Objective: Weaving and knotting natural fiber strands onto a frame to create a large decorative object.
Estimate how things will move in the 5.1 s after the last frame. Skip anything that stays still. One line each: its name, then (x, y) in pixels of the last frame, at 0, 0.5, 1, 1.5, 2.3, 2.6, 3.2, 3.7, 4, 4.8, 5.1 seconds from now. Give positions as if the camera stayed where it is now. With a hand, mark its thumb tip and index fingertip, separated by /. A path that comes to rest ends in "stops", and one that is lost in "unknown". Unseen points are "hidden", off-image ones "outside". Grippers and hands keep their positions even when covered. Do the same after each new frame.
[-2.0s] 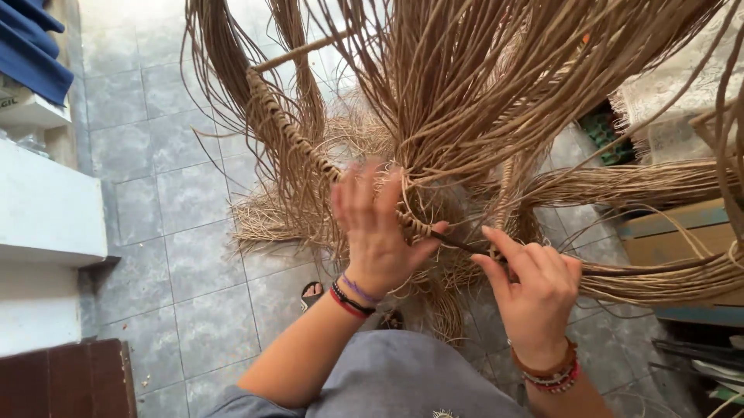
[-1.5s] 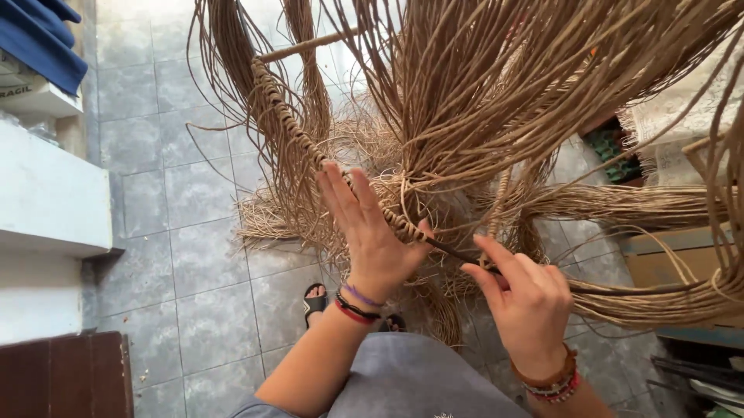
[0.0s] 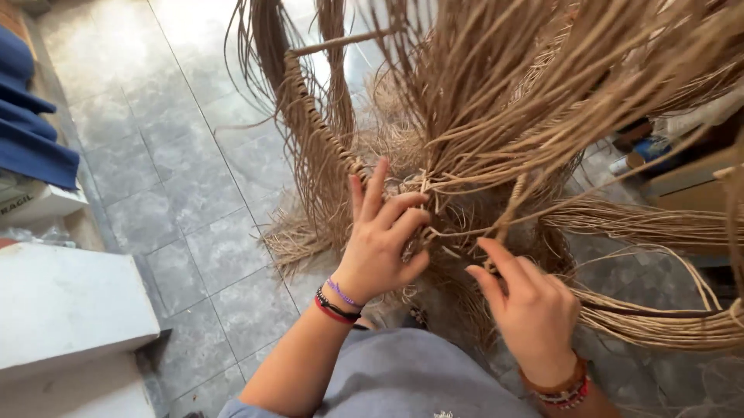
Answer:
large hoop frame with knotted fiber strands: (425, 181) (412, 168) (404, 162) (415, 168) (442, 192) (444, 195) (460, 196) (457, 202) stops
left hand: (425, 248)/(429, 225) (349, 163)/(335, 150) (390, 217)/(392, 202) (412, 248)/(431, 224) (498, 266)/(497, 258) (509, 280)/(511, 262) (537, 286)/(539, 271) outside/(662, 410) outside outside outside
right hand: (472, 271)/(484, 244) (449, 241)/(478, 235) (415, 231)/(446, 222) (437, 248)/(460, 224) (499, 302)/(537, 266) (510, 294)/(546, 260) (532, 289)/(561, 261) (602, 394)/(639, 373) outside outside outside

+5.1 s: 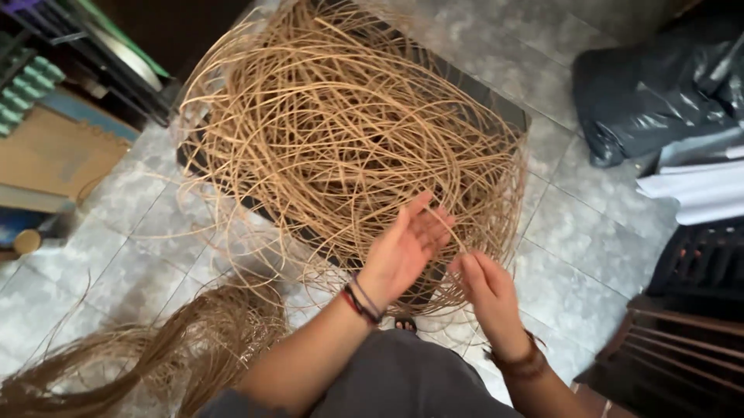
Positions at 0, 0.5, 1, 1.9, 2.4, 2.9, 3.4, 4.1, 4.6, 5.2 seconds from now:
long tan fiber strand: (458, 242) (486, 280) (521, 334) outside outside outside outside outside outside outside
left hand: (402, 208)/(430, 197) (485, 242)/(508, 247) (505, 374)/(517, 350) outside outside outside outside outside outside outside
right hand: (463, 257)/(451, 273) (490, 295)/(478, 294) (543, 355)/(550, 378) outside outside outside outside outside outside outside

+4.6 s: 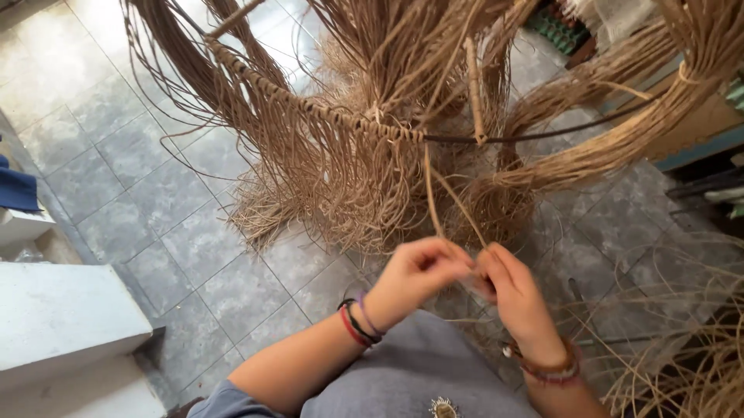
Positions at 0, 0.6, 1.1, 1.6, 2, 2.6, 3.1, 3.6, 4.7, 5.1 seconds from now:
long tan fiber strand: (474, 262) (441, 248) (435, 265) (453, 274) (451, 268) (431, 271) (414, 270) (454, 215) (448, 161) (442, 139)
left hand: (461, 265)/(466, 265) (408, 227)/(437, 214) (417, 245)/(454, 243) (433, 276)/(444, 254) (425, 289)/(433, 217) (419, 285)/(424, 251) (401, 280)/(403, 256) (455, 229)/(450, 202) (403, 190)/(405, 174) (446, 189)/(435, 139)
right hand: (486, 256)/(490, 278) (472, 271)/(456, 278) (459, 282)/(445, 295) (464, 274)/(459, 284) (470, 274)/(468, 287) (439, 273)/(442, 288) (426, 270)/(426, 277) (460, 222)/(465, 230) (500, 159)/(483, 155) (454, 135)/(447, 136)

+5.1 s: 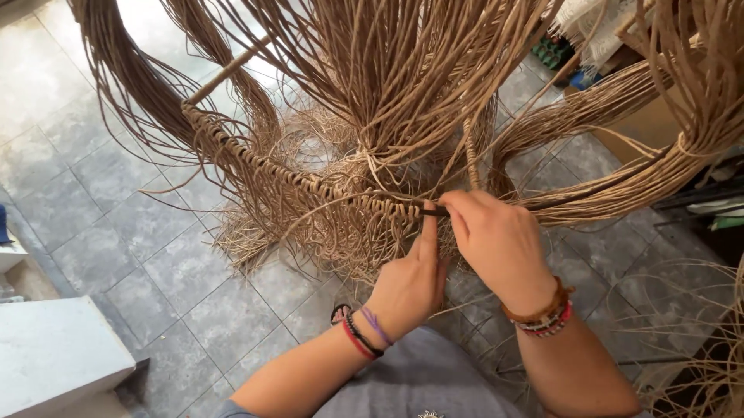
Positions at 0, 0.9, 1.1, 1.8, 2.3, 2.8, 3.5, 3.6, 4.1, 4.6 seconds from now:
long tan fiber strand: (437, 207) (485, 221) (471, 241) (444, 251) (458, 236) (455, 234) (459, 237) (457, 237) (453, 239) (450, 236)
left hand: (443, 258)/(430, 205) (483, 217)/(479, 210) (466, 233)/(471, 227) (399, 264)/(388, 265) (383, 257)/(378, 254) (378, 241)/(385, 235) (425, 254)/(404, 209) (418, 234)/(418, 177) (344, 229)/(355, 214) (395, 233)/(408, 225)
right hand: (450, 205)/(442, 204) (482, 243)/(493, 227) (475, 250)/(470, 244) (450, 258)/(445, 268) (463, 247)/(458, 259) (461, 250)/(455, 266) (453, 256)/(449, 272) (456, 254)/(452, 270) (450, 256)/(452, 272) (449, 255)/(446, 271)

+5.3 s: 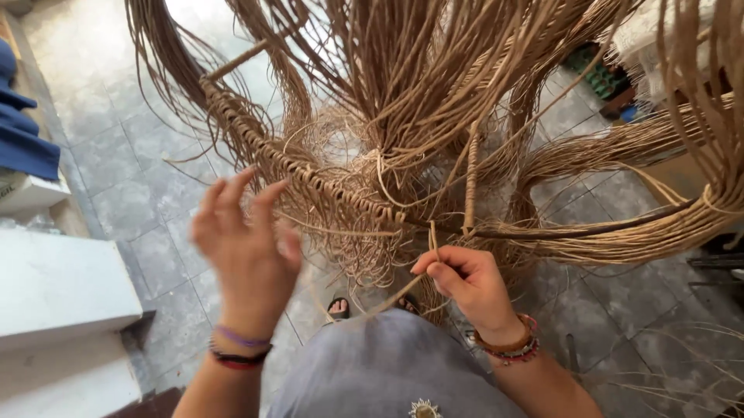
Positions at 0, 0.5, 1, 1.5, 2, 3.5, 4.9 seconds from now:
long tan fiber strand: (432, 246) (434, 237) (419, 240) (412, 240) (400, 245) hidden hidden
left hand: (295, 225)/(296, 210) (399, 207)/(407, 246) (382, 148)/(385, 197) (375, 211)/(389, 240) (351, 270)/(377, 303) outside outside
right hand: (429, 264)/(418, 274) (437, 257)/(435, 251) (437, 279)/(427, 270) (418, 282)/(411, 286) (439, 258)/(434, 239) outside outside

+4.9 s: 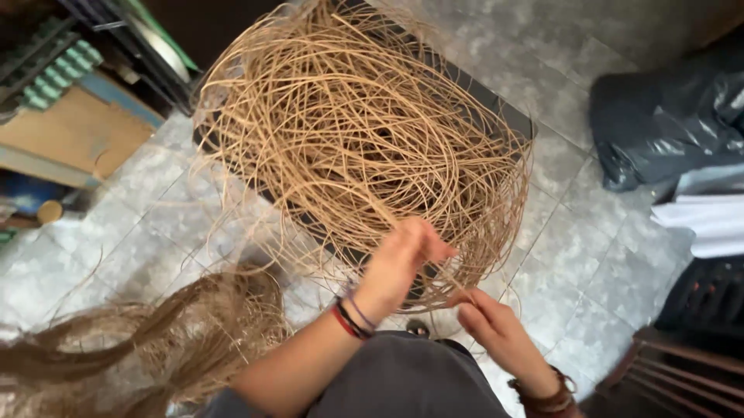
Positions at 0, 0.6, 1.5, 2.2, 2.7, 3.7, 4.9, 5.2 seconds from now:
long tan fiber strand: (451, 281) (488, 322) outside outside outside outside outside outside
left hand: (415, 223)/(435, 240) (518, 386)/(503, 373) outside outside outside outside outside outside
right hand: (459, 304)/(451, 308) (490, 334)/(495, 352) outside outside outside outside outside outside

